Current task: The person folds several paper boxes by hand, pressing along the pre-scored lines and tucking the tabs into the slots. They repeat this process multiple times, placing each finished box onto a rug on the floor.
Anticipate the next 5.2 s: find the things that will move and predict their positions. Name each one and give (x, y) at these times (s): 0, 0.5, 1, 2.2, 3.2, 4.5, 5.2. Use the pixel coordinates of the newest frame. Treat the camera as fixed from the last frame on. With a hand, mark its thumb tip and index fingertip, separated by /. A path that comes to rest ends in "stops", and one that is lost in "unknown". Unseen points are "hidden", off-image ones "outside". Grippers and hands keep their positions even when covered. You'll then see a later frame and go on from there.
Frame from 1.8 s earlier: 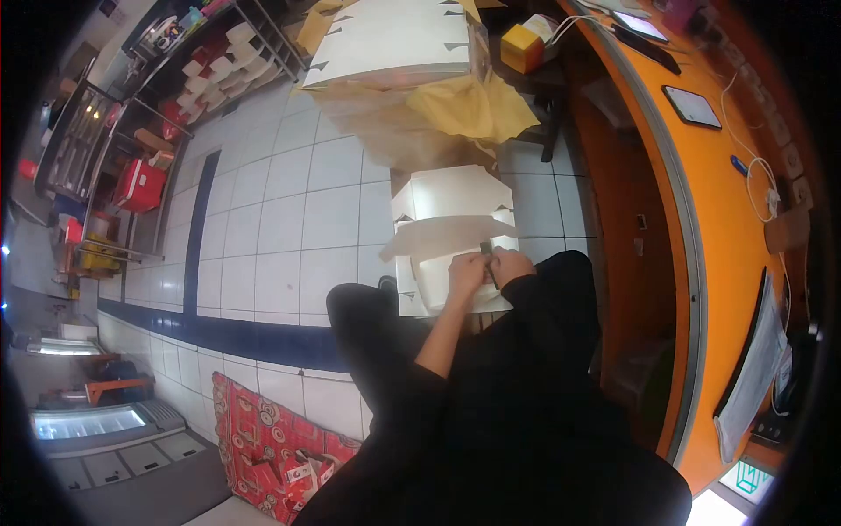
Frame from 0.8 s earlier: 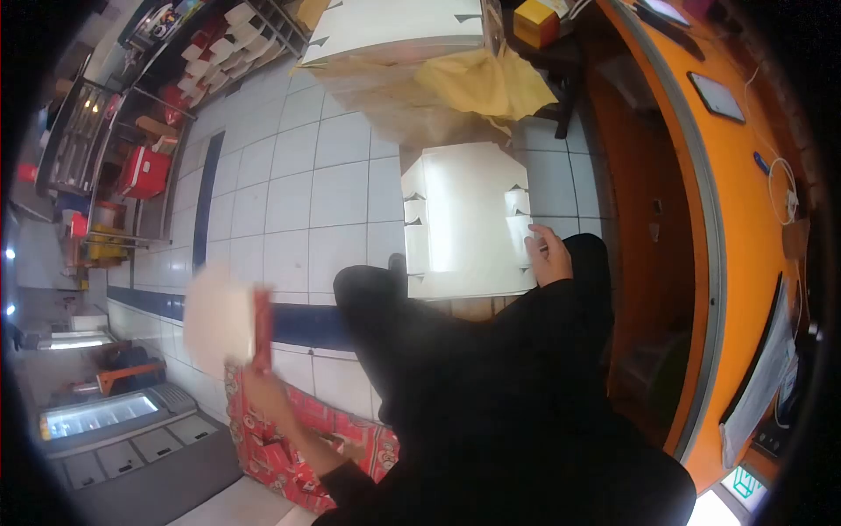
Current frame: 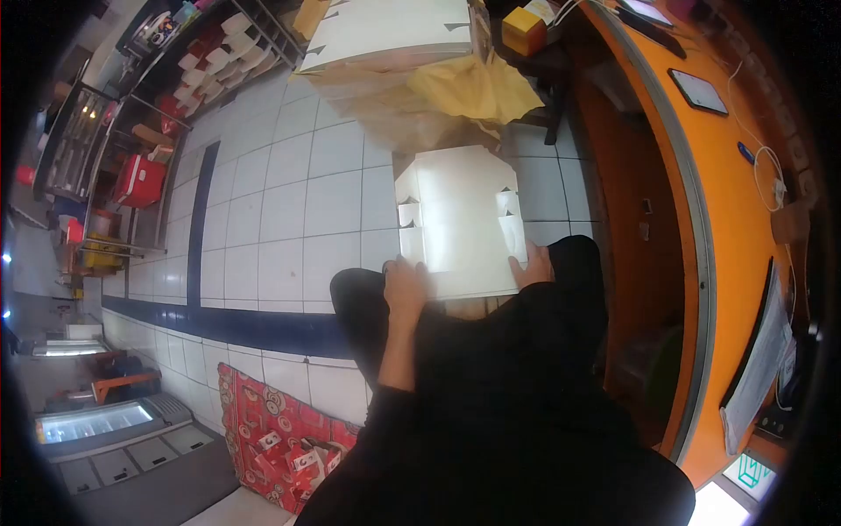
red and white paper box: (460, 224) (461, 221) (460, 222) (458, 220) (445, 233) (455, 218) (478, 227)
left hand: (422, 261)/(403, 256) (416, 255)/(401, 243) (435, 278)/(435, 253) (492, 247)/(493, 251) (415, 250)/(427, 253) (456, 251)/(445, 240) (441, 240)/(438, 243)
right hand: (512, 256)/(528, 236) (518, 246)/(527, 231) (489, 265)/(491, 248) (498, 269)/(503, 258) (511, 256)/(512, 250) (462, 285)/(471, 285) (459, 282)/(465, 270)

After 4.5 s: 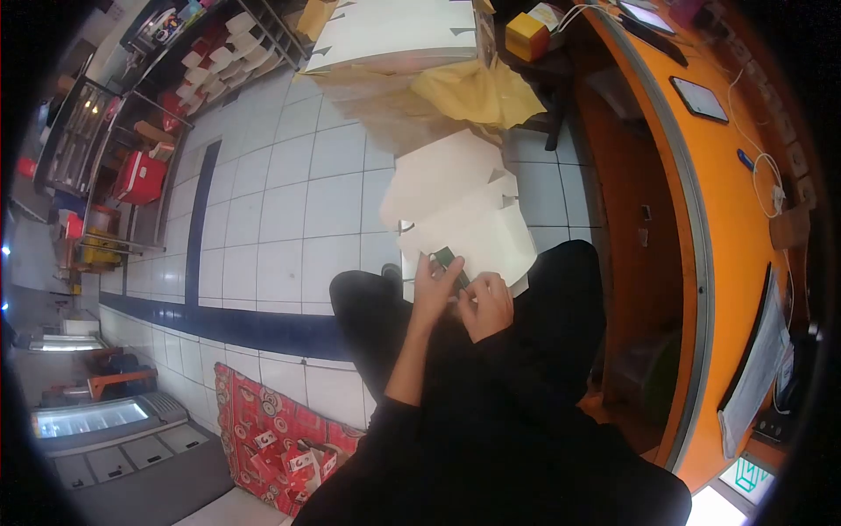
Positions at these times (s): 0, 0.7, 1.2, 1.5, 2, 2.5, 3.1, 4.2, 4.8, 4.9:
red and white paper box: (457, 221) (480, 231) (473, 247) (472, 243) (459, 248) (450, 260) (263, 274) (268, 427) stops
red and white paper box: hidden (436, 180) (436, 180) (436, 180) (436, 180) (436, 180) (436, 180) (464, 234) stops
left hand: (458, 254)/(446, 242) (442, 243)/(439, 246) (441, 256)/(440, 260) (435, 253)/(426, 256) (504, 254)/(495, 260) (489, 248)/(488, 256) (267, 325)/(265, 324) (422, 266)/(404, 258) (436, 259)/(421, 244) (448, 271)/(435, 250)
right hand: (463, 287)/(472, 288) (460, 285)/(465, 274) (448, 277)/(445, 260) (527, 211)/(537, 203) (509, 234)/(516, 237) (492, 253)/(503, 256) (517, 249)/(525, 249) (515, 245)/(524, 236) (488, 250)/(497, 232) (480, 260)/(488, 239)

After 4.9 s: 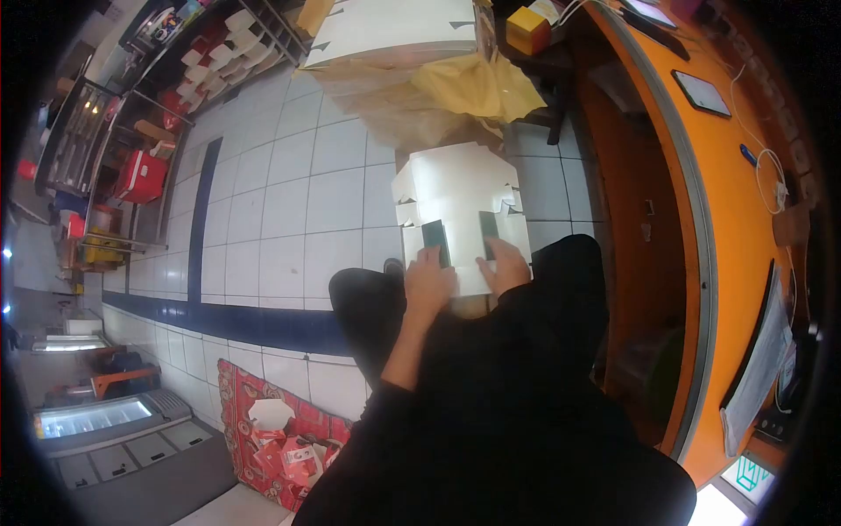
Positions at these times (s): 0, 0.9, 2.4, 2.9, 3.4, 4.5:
red and white paper box: (460, 224) (452, 217) (445, 230) (439, 219) (455, 219) (480, 239)
left hand: (450, 265)/(436, 245) (482, 225)/(488, 232) (438, 244)/(435, 247) (439, 237)/(436, 240) (458, 248)/(452, 245) (446, 248)/(445, 250)
right hand: (481, 254)/(490, 234) (513, 264)/(529, 252) (514, 254)/(518, 246) (461, 291)/(467, 284) (467, 277)/(476, 279) (447, 265)/(448, 252)

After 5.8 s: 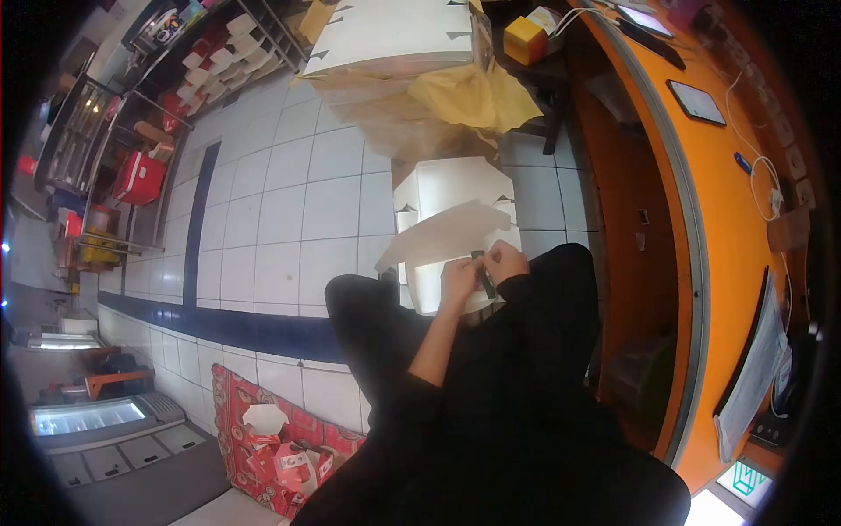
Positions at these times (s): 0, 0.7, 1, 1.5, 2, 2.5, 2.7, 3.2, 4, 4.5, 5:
red and white paper box: (447, 256) (442, 259) (441, 259) (191, 482) (288, 461) stops
red and white paper box: (447, 187) (447, 187) (447, 187) (447, 187) (454, 237) (461, 230) (455, 237) (449, 232) (454, 233) stops
left hand: (479, 254)/(484, 264) (477, 252)/(480, 262) (403, 274)/(385, 274) (210, 434)/(210, 420) (419, 270)/(400, 257) (418, 260)/(394, 251) (416, 261)/(401, 260) (460, 283)/(420, 255) (474, 243)/(476, 249) (488, 252)/(491, 250) (489, 262)/(489, 253)
right hand: (484, 251)/(492, 254) (483, 261)/(492, 261) (504, 256)/(513, 260) (510, 254)/(526, 244) (514, 255)/(528, 247) (524, 237)/(530, 239) (522, 240)/(528, 239) (475, 274)/(484, 253) (507, 277)/(525, 259) (493, 276)/(496, 266) (496, 267)/(502, 260)

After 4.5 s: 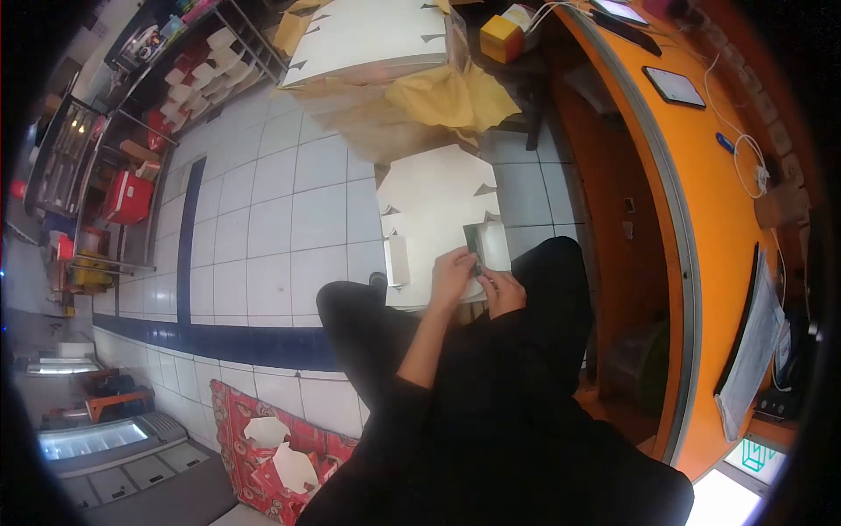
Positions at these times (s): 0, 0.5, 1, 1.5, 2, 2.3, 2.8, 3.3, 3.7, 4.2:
red and white paper box: (440, 227) (440, 230) (434, 238) (422, 235) (420, 227) (425, 230) (441, 231) (455, 233) (461, 241) (450, 248)
left hand: (475, 250)/(478, 248) (477, 260)/(476, 251) (401, 252)/(414, 260) (418, 253)/(420, 259) (428, 249)/(429, 254) (428, 248)/(430, 260) (424, 254)/(429, 256) (421, 247)/(418, 252) (430, 261)/(425, 262) (417, 263)/(409, 272)
right hand: (482, 273)/(484, 264) (484, 265)/(490, 257) (498, 262)/(499, 255) (479, 271)/(488, 248) (455, 286)/(462, 285) (458, 286)/(467, 289) (449, 291)/(454, 281) (442, 286)/(445, 275) (438, 278)/(440, 261) (506, 219)/(521, 205)

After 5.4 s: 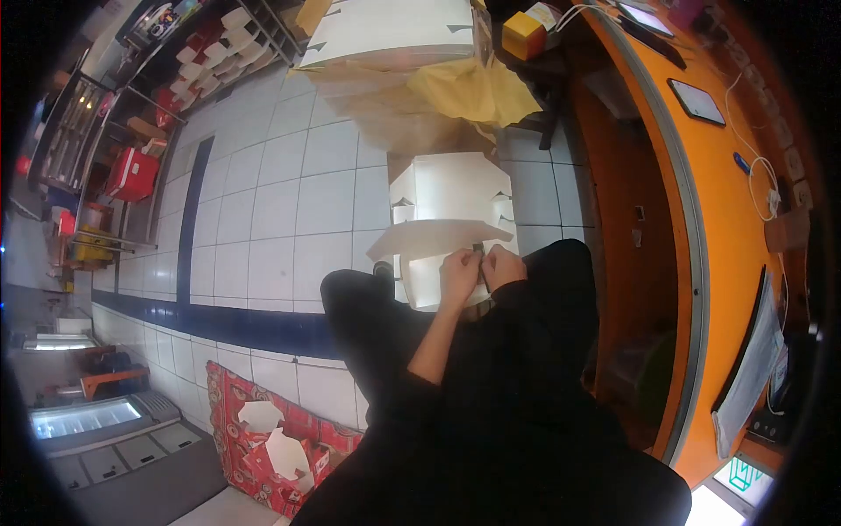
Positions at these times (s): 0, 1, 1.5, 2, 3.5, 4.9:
red and white paper box: (440, 262) (206, 488) (241, 447) stops
red and white paper box: (451, 193) (451, 193) (451, 227) (455, 227) (442, 224) (439, 228)
left hand: (476, 246)/(475, 252) (300, 298)/(282, 287) (413, 264)/(390, 253) (408, 260)/(390, 251) (470, 238)/(473, 245) (429, 245)/(426, 246)
right hand: (481, 253)/(490, 256) (505, 248)/(521, 237) (505, 255)/(519, 237) (520, 236)/(525, 240) (496, 274)/(503, 263) (507, 259)/(512, 253)

